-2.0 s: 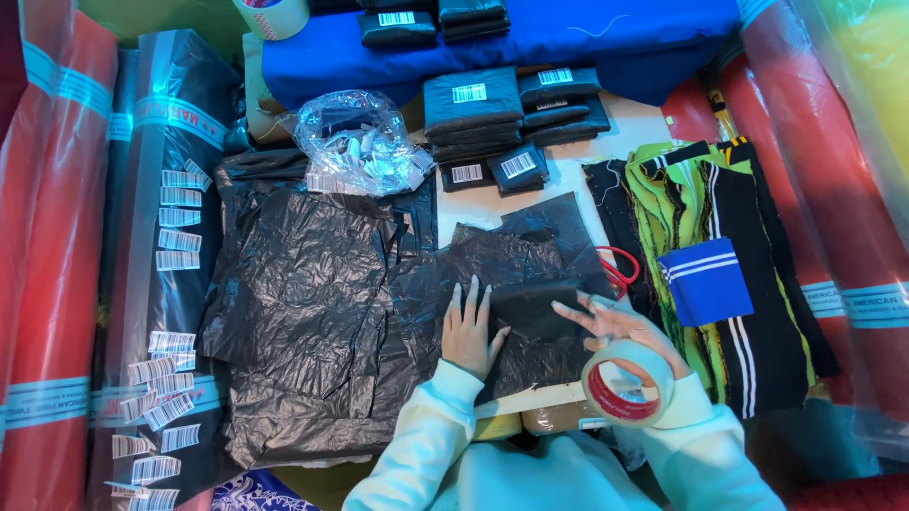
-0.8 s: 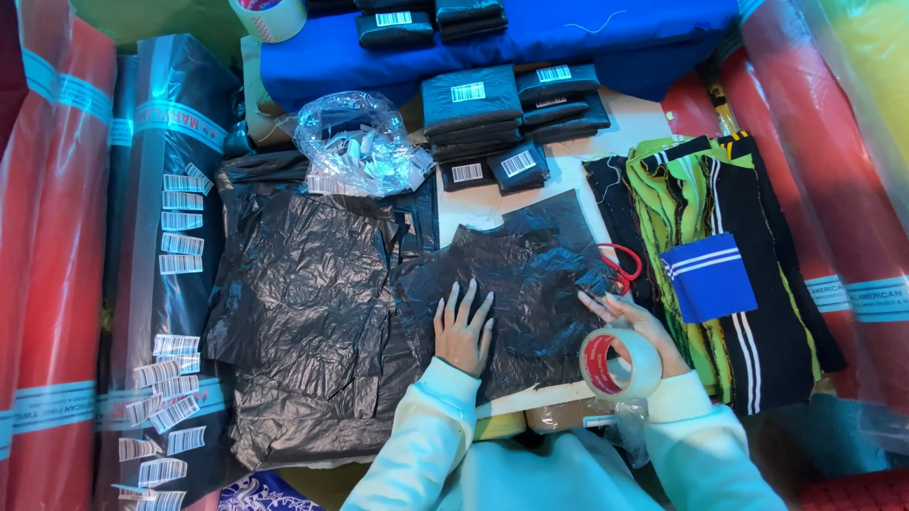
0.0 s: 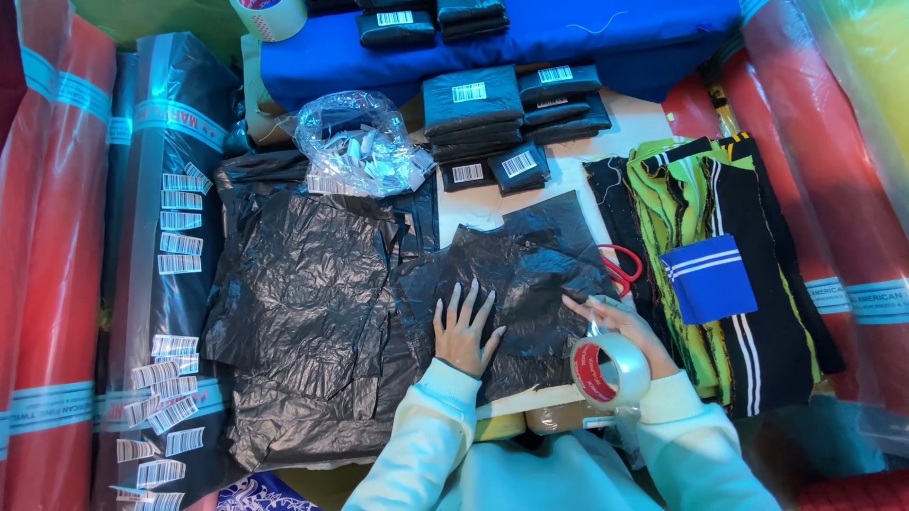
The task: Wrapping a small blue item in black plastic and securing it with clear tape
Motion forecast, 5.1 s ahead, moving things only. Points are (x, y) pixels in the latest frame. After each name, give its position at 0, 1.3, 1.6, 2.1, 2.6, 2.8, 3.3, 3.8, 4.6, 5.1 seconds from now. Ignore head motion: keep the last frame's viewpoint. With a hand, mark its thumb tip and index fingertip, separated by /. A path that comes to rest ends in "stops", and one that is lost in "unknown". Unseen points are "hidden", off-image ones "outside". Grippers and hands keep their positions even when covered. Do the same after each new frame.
clear tape roll with red core: (609, 370) (628, 371) (631, 375) (635, 376) (637, 378) (635, 377) (638, 379) (637, 380) (593, 386) (584, 382)
large crinkled black plastic sheets: (301, 292) (302, 283) (299, 282) (305, 285) (282, 280) (284, 283) (291, 285) (270, 278) (313, 294) (313, 294)
left hand: (503, 326)/(494, 294) (363, 320)/(337, 296) (265, 295)/(266, 291) (352, 318)/(342, 293) (231, 310)/(232, 297) (288, 309)/(274, 289) (304, 303)/(314, 303) (225, 324)/(225, 320) (485, 327)/(479, 287) (482, 338)/(478, 301)
right hand: (587, 306)/(593, 309) (618, 305)/(606, 288) (618, 311)/(611, 302) (625, 310)/(631, 317) (626, 307)/(627, 302) (625, 307)/(629, 306) (629, 312)/(632, 312) (628, 313)/(636, 317) (573, 324)/(580, 326) (570, 319)/(572, 323)

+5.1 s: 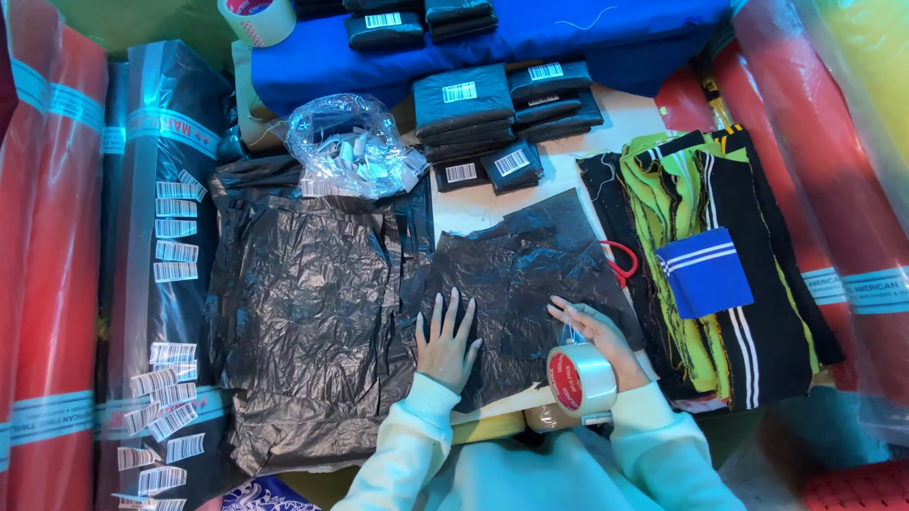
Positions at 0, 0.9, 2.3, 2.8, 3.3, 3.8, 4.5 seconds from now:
clear tape roll with red core: (581, 379) (612, 381) (628, 378) (614, 383) (611, 372) (608, 367) (605, 383)
small black plastic sheet: (525, 319) (535, 316) (541, 323) (542, 324) (538, 338) stops
left hand: (479, 338)/(474, 301) (503, 327)/(494, 326) (474, 307)/(479, 276) (502, 329)/(508, 311) (508, 329)/(508, 318) (510, 323)/(518, 301) (505, 319)/(504, 288)
right hand: (566, 316)/(568, 321) (598, 311)/(604, 313) (623, 308)/(628, 315) (603, 314)/(590, 304) (593, 307)/(579, 298) (580, 301)/(576, 301) (572, 318)/(571, 325)

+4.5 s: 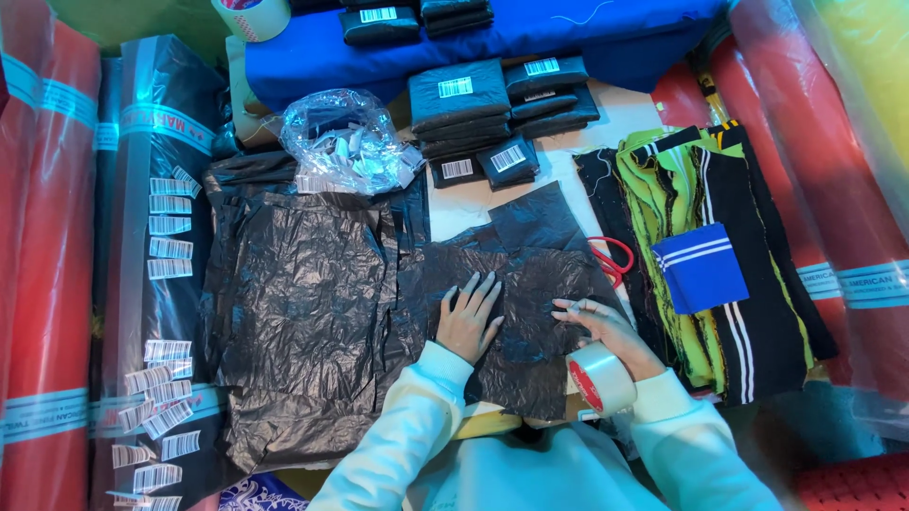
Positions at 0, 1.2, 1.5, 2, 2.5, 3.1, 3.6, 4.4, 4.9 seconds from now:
clear tape roll with red core: (601, 379) (597, 380) (597, 381) (603, 361) (619, 371) (590, 368) (586, 367) (586, 365) (606, 367)
left hand: (502, 315)/(500, 284) (494, 345)/(488, 309) (490, 347)/(477, 330) (487, 323)/(467, 302) (518, 308)/(504, 313) (550, 304)/(539, 300) (483, 305)/(478, 277) (482, 332)/(482, 299) (494, 332)/(499, 302)
right hand: (568, 314)/(567, 321) (569, 316)/(568, 322) (570, 315)/(568, 320) (581, 294)/(582, 299) (604, 303)/(604, 309) (574, 308)/(566, 306) (561, 306)/(560, 309) (569, 306)/(568, 305) (589, 297)/(587, 298)

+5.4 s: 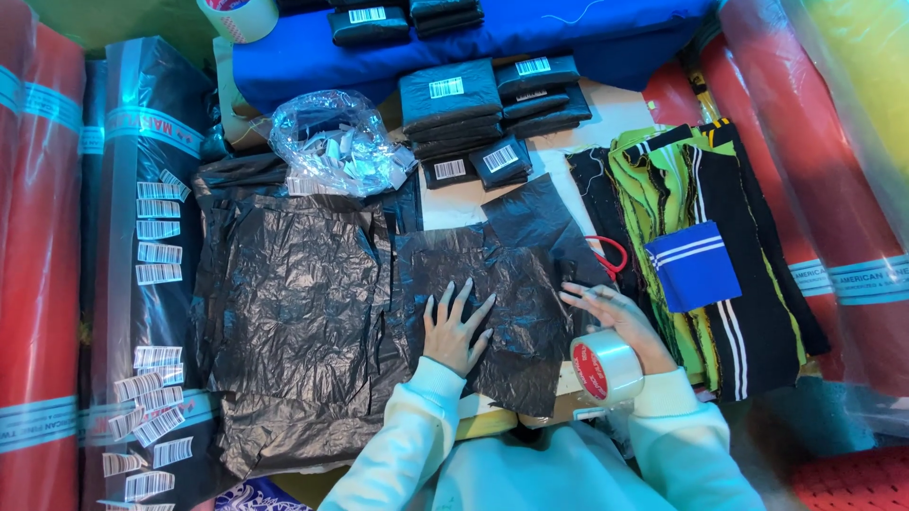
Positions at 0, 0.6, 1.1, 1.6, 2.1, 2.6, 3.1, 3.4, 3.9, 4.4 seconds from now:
clear tape roll with red core: (605, 368) (584, 379) (591, 378) (586, 379) (582, 382) stops
left hand: (489, 330)/(494, 300) (493, 331)/(494, 297) (498, 333)/(499, 297) (485, 325)/(489, 294) (502, 315)/(496, 295) (499, 310)/(500, 275) (506, 315)/(509, 287) (476, 308)/(479, 281) (478, 310)/(477, 278) (495, 320)/(495, 289)
right hand: (586, 296)/(584, 299) (554, 312)/(554, 315) (561, 316)/(560, 318) (555, 312)/(553, 316) (553, 312)/(553, 320) (551, 312)/(549, 322) stops

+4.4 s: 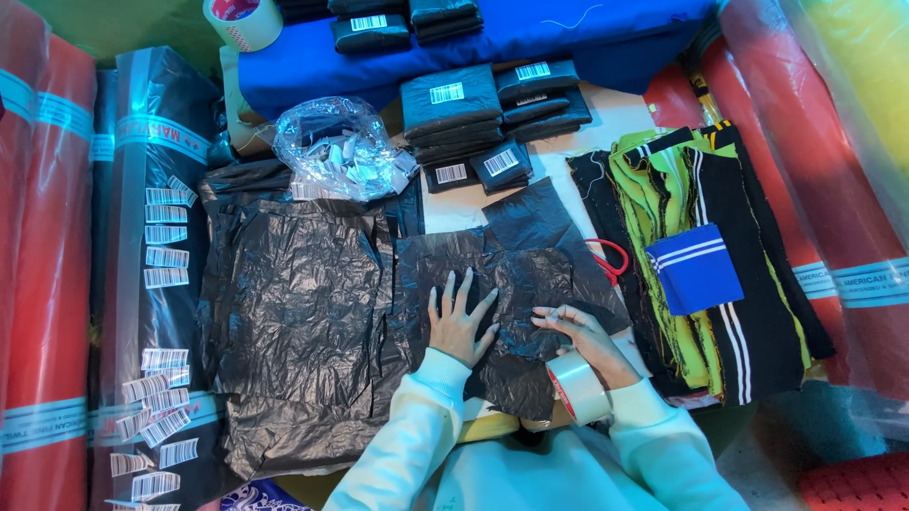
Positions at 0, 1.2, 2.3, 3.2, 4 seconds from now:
clear tape roll with red core: (578, 386) (537, 384) (539, 403) (520, 401) (501, 389)
left hand: (496, 323)/(495, 293) (562, 428)/(560, 396) (568, 442)/(545, 431) (543, 445)/(548, 413) (507, 395)/(518, 394)
right hand: (548, 319)/(546, 328) (540, 309)/(534, 312) (532, 339)/(532, 341) (504, 266)/(509, 266) (491, 256)/(494, 258)

